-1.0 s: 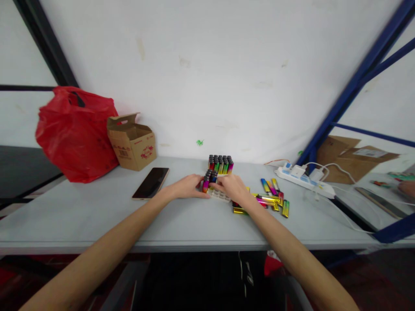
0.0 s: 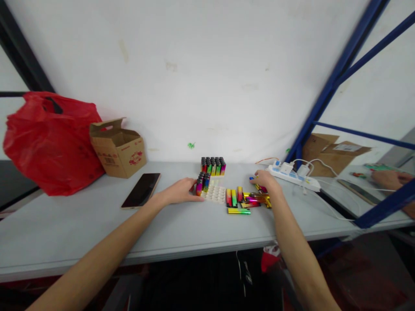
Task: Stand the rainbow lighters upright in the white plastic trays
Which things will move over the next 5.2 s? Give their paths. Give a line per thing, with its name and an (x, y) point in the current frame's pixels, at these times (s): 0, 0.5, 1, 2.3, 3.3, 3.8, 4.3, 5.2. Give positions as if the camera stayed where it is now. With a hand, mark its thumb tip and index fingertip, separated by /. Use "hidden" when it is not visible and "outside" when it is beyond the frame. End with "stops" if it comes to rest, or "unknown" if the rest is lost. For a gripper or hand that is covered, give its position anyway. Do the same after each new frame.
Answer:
magenta-gold lighter: hidden hidden (238, 177) (221, 170) (229, 172) (213, 184) (205, 186) (206, 186)
blue-gold lighter: (254, 180) (237, 180) (232, 184) hidden hidden hidden hidden (232, 183)
right hand: (252, 182)/(256, 176) (236, 180)/(238, 177) (232, 166)/(234, 170) (218, 174)/(218, 172) (221, 169)/(227, 179) (211, 177)/(217, 183) (207, 188)/(213, 189) (225, 176)/(227, 179)

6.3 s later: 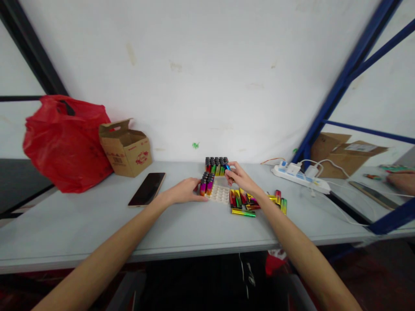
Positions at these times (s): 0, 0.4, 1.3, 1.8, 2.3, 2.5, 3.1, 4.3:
blue-gold lighter: (228, 170) (224, 176) (226, 173) (216, 187) (208, 188) stops
yellow-gold lighter: (244, 184) (244, 184) (244, 184) (244, 184) (244, 184) (244, 184) (241, 182) (230, 174)
right hand: (225, 171)/(227, 168) (221, 167)/(225, 182) (225, 165)/(221, 176) (215, 180)/(219, 181) (208, 191)/(214, 190) (207, 191)/(213, 190) (242, 183)/(242, 180) (227, 165)/(229, 177)

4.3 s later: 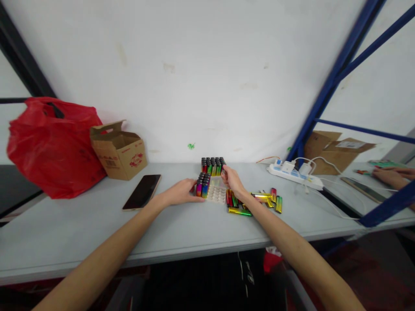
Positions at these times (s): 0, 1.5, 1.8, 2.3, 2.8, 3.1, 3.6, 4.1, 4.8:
yellow-gold lighter: (225, 175) (214, 180) (215, 178) (213, 183) stops
green-gold lighter: (234, 198) (234, 198) (234, 198) (234, 198) (234, 198) (234, 198) (234, 198) (232, 184) (234, 176)
right hand: (222, 165)/(225, 177) (213, 177)/(217, 176) (216, 174)/(221, 174) (211, 182)/(215, 181) (216, 180)/(215, 177) (227, 179)/(228, 171) (235, 199)/(233, 186) (233, 178)/(236, 177) (232, 176)/(230, 177)

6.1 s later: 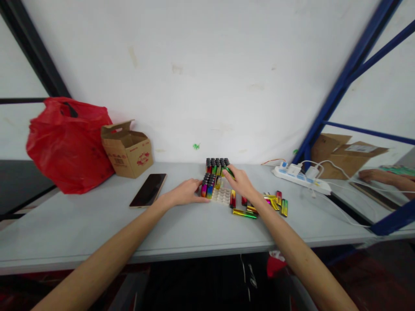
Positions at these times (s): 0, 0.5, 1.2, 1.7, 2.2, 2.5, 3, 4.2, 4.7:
green-gold lighter: (230, 173) (221, 183) (218, 184) (218, 184) (218, 184) (218, 184) (218, 184) (218, 184) hidden
red-gold lighter: (244, 200) (244, 200) (244, 200) (244, 196) (237, 166) (233, 169) (232, 173) (230, 174) (219, 186)
right hand: (223, 171)/(225, 176) (221, 178)/(227, 184) (231, 171)/(237, 179) (240, 189)/(239, 184) (238, 163)/(242, 167) (233, 165)/(231, 159) (227, 168)/(226, 169) (223, 172)/(222, 173) (218, 181)/(219, 180)

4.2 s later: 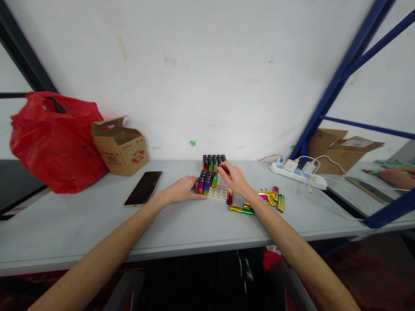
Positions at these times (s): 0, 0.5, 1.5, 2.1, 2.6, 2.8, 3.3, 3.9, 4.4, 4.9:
red-gold lighter: (226, 170) (215, 183) stops
green-gold lighter: (281, 203) (281, 203) (281, 203) (281, 203) (277, 199) (276, 197) (274, 194) (269, 196) stops
red-gold lighter: (276, 194) (276, 194) (276, 194) (276, 194) (267, 187) (265, 185) (259, 180) stops
magenta-gold lighter: hidden hidden hidden hidden (259, 201) (255, 201) (241, 193) stops
red-gold lighter: hidden hidden hidden (253, 206) (253, 206) (254, 207) (242, 201) stops
right hand: (219, 169)/(218, 170) (214, 178)/(215, 177) (214, 182)/(215, 180) (213, 187)/(222, 187) (246, 174)/(244, 173) (254, 192)/(252, 186) (238, 186)/(241, 175) (256, 193)/(257, 178) (270, 192)/(265, 181) (270, 195)/(269, 188)

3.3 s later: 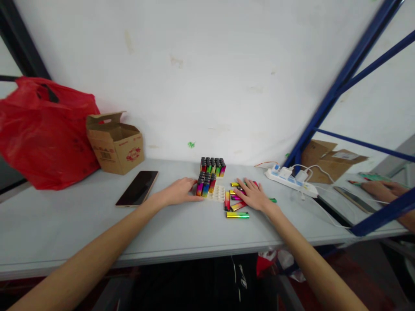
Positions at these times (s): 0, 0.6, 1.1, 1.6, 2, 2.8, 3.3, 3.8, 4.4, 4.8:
green-gold lighter: (270, 200) (266, 202) (262, 203) (263, 203) (256, 192) (239, 166) (228, 179) (226, 178) (213, 187) (212, 187)
right hand: (235, 191)/(238, 180) (254, 198)/(254, 183) (267, 198)/(262, 187) (266, 201)/(265, 194) (251, 192)/(251, 192) (234, 166)/(231, 165) (221, 180)/(229, 187) (219, 176)/(219, 180) (212, 189)/(215, 189) (224, 175)/(227, 187)

